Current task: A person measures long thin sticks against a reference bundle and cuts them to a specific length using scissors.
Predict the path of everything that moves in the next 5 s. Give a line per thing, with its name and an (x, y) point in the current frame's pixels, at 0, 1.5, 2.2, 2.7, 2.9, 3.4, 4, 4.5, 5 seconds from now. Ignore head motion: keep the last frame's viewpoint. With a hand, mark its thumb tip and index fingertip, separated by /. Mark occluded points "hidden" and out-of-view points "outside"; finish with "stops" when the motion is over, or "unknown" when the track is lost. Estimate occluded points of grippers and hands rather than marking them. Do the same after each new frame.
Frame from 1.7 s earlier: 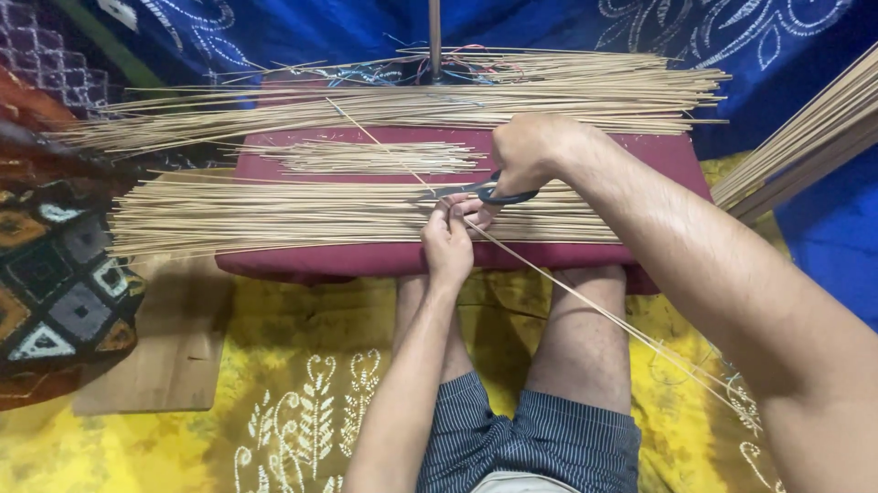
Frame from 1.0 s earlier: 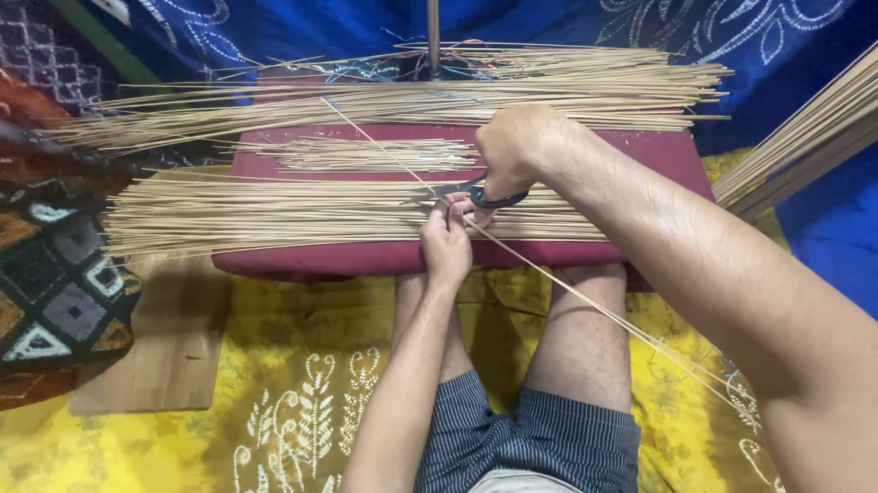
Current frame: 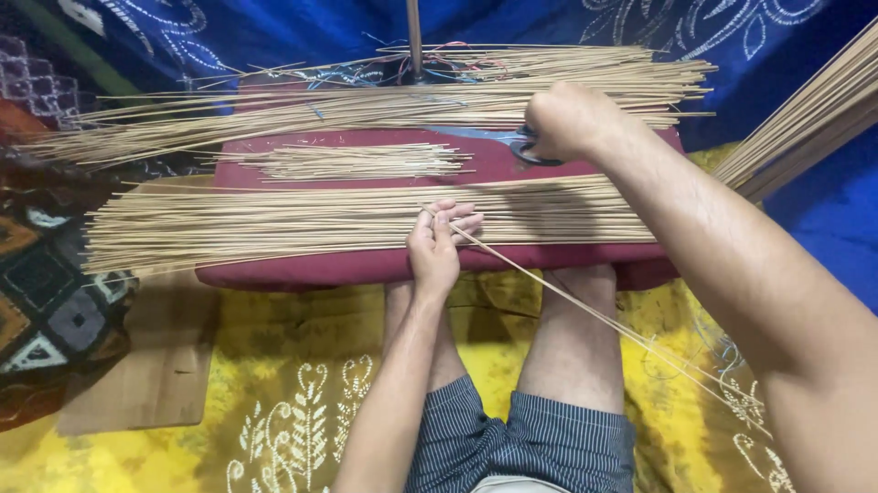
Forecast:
black-handled scissors: (505, 137) (542, 148) stops
pair of long thin sticks: (590, 310) (624, 244) (502, 224) (432, 230) (369, 239) (385, 210) (391, 194) (389, 190) hidden
left hand: (443, 215)/(451, 203) (326, 210)/(372, 227) (377, 230)/(382, 227) (483, 232)/(489, 229) (441, 226)/(448, 222) (455, 199)/(459, 203) (466, 185)/(466, 187) (461, 194)/(460, 190) (476, 193)/(472, 183)
right hand: (525, 162)/(548, 142) (532, 230)/(521, 235) (587, 226)/(570, 218) (520, 235)/(515, 233) (586, 218)/(579, 217) (659, 200)/(651, 195) (659, 187)/(663, 172) (655, 191)/(660, 178) (671, 244)/(678, 201)

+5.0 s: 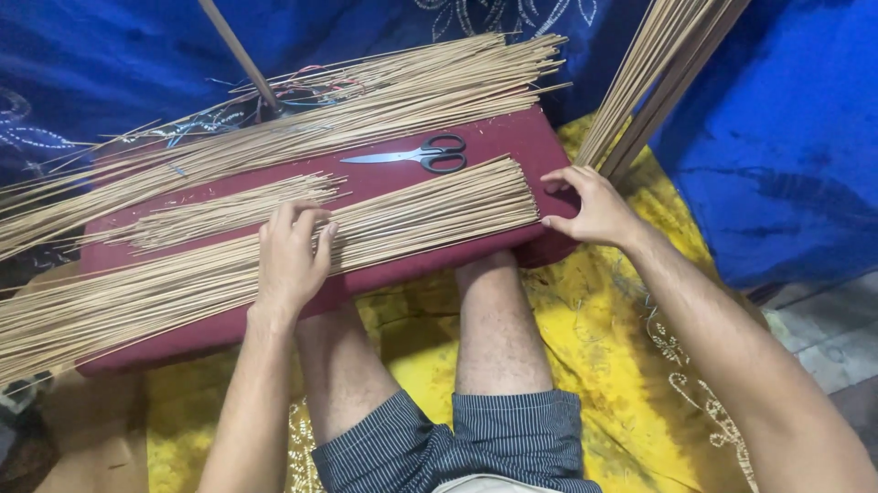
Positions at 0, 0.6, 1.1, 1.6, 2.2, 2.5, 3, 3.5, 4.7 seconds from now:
left hand: (336, 228)/(331, 219) (349, 255)/(330, 220) (351, 293)/(320, 224) (339, 292)/(307, 229) (339, 283)/(312, 229) (392, 274)/(363, 202) (413, 252)/(398, 199) stops
right hand: (550, 225)/(545, 183) (551, 217)/(548, 188) (491, 257)/(485, 165) (501, 246)/(484, 174) (495, 240)/(483, 176) (494, 238)/(484, 175) (515, 224)/(532, 148) (502, 231)/(524, 159) (523, 190)/(523, 183)

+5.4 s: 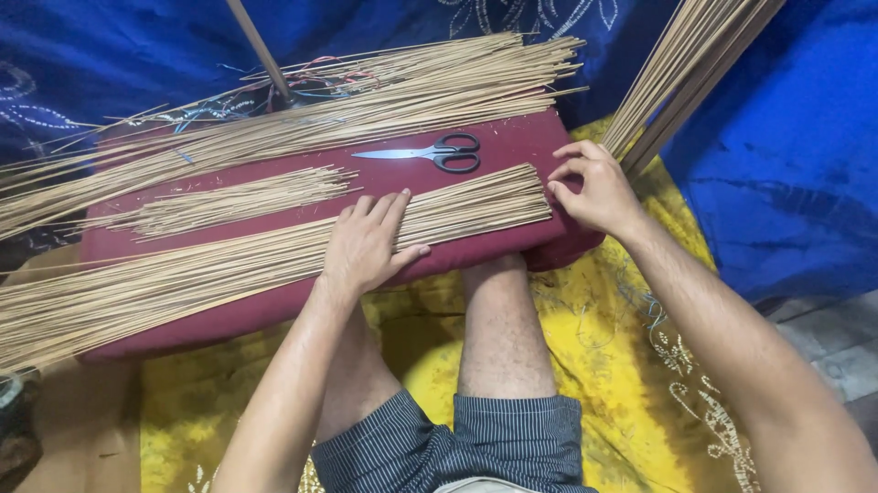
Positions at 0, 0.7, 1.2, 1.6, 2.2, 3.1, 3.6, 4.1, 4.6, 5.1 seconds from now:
pair of long thin sticks: hidden hidden hidden hidden (287, 145) (291, 140) (304, 191) (273, 255) (246, 262) (260, 261)
left hand: (421, 251)/(406, 191) (424, 253)/(403, 189) (425, 258)/(397, 190) (315, 214)/(300, 183) (244, 160)/(241, 158) (239, 144)/(239, 142) (285, 204)/(293, 196) (305, 244)/(305, 241) (304, 246)/(306, 248) (311, 244)/(310, 245)
right hand: (553, 190)/(552, 183) (570, 181)/(558, 178) (564, 184)/(554, 179) (436, 161)/(435, 156) (357, 133)/(355, 124) (364, 135)/(363, 122) (386, 177)/(383, 170) (420, 217)/(425, 216) (502, 206)/(503, 204) (528, 194)/(523, 191)

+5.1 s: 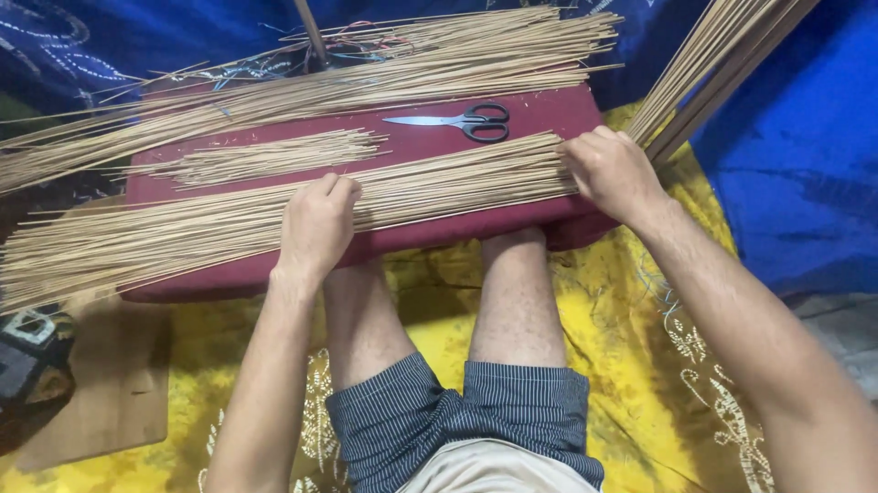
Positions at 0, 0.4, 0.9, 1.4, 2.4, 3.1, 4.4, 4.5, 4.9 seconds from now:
pair of long thin sticks: (309, 203) (312, 201) (313, 199) (310, 198) (306, 210) (300, 231) (327, 239) (341, 239) (372, 236)
left hand: (357, 190)/(356, 191) (369, 198)/(369, 193) (379, 194)/(375, 193) (380, 192)/(378, 191) (373, 195)/(375, 200) (373, 215)/(381, 226) (353, 235)/(358, 239) (373, 235)/(377, 240) (365, 242)/(363, 236)
right hand: (569, 159)/(564, 156) (565, 163)/(568, 162) (568, 163)/(569, 160) (563, 162)/(568, 156) (569, 147)/(580, 134) (561, 161)/(574, 143) (494, 222)/(501, 223) (462, 232)/(466, 227) (487, 226)/(485, 227)

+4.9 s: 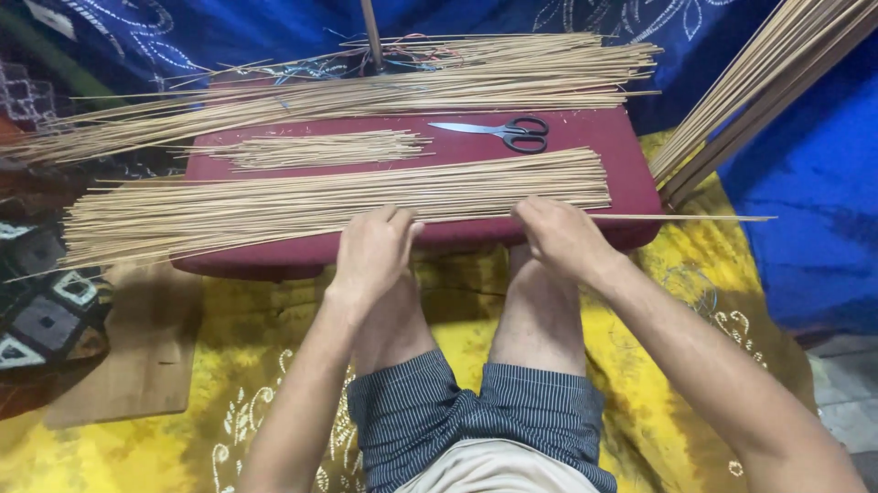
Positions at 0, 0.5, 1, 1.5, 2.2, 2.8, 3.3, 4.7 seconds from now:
black-handled scissors: (499, 131) (499, 131) (499, 131) (499, 131) (499, 131) (499, 131) (507, 123) (449, 169)
pair of long thin sticks: (418, 222) (456, 229) (469, 230) (499, 244) (437, 210) (439, 213) (444, 223) (458, 240)
left hand: (412, 227)/(411, 222) (440, 230)/(435, 236) (408, 226)/(411, 226) (393, 231)/(400, 227) (383, 173)/(395, 157) (397, 175)/(406, 164) (416, 190)/(418, 183) (432, 202)/(439, 179)
right hand: (528, 222)/(526, 223) (485, 240)/(482, 239) (501, 238)/(502, 241) (482, 241)/(478, 244) (480, 233)/(469, 242) (503, 166)/(508, 180) (534, 137)/(540, 120) (465, 195)/(498, 168)

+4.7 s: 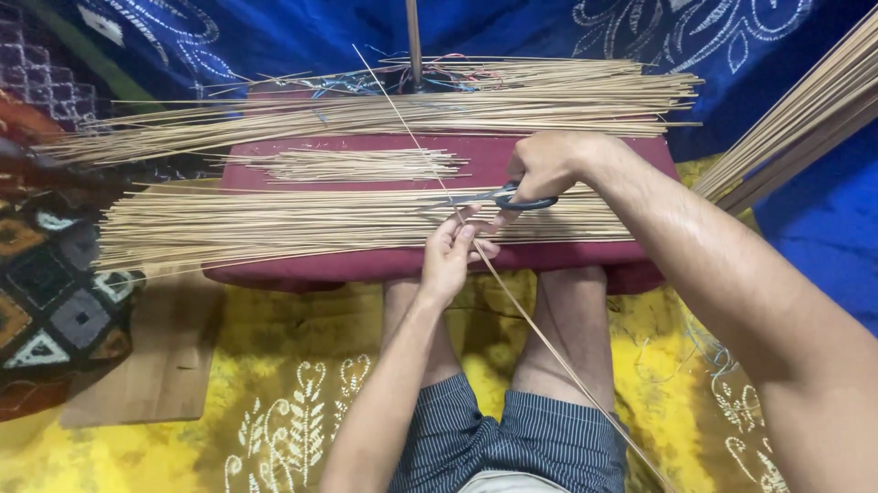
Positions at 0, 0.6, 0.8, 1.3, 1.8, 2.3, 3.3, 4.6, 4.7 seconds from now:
black-handled scissors: (494, 197) (492, 194) (493, 194) (499, 194) (513, 172) (568, 155) (562, 158) stops
pair of long thin sticks: (490, 266) (491, 266) (492, 265) (492, 269) (554, 346) (547, 337) (585, 258) (498, 242) (494, 241)
left hand: (466, 226)/(474, 203) (469, 226)/(478, 205) (469, 227)/(479, 206) (470, 228)/(481, 208) (470, 225)/(483, 212) (460, 226)/(471, 215) (307, 206)/(311, 192) (450, 252)/(458, 245) (469, 249)/(479, 244)
right hand: (508, 225)/(543, 199) (508, 220)/(542, 193) (506, 221)/(541, 193) (516, 217)/(549, 190) (515, 205)/(546, 176) (597, 168)/(594, 158) (512, 247)/(510, 259) (535, 244)/(523, 240) (519, 245)/(510, 246)

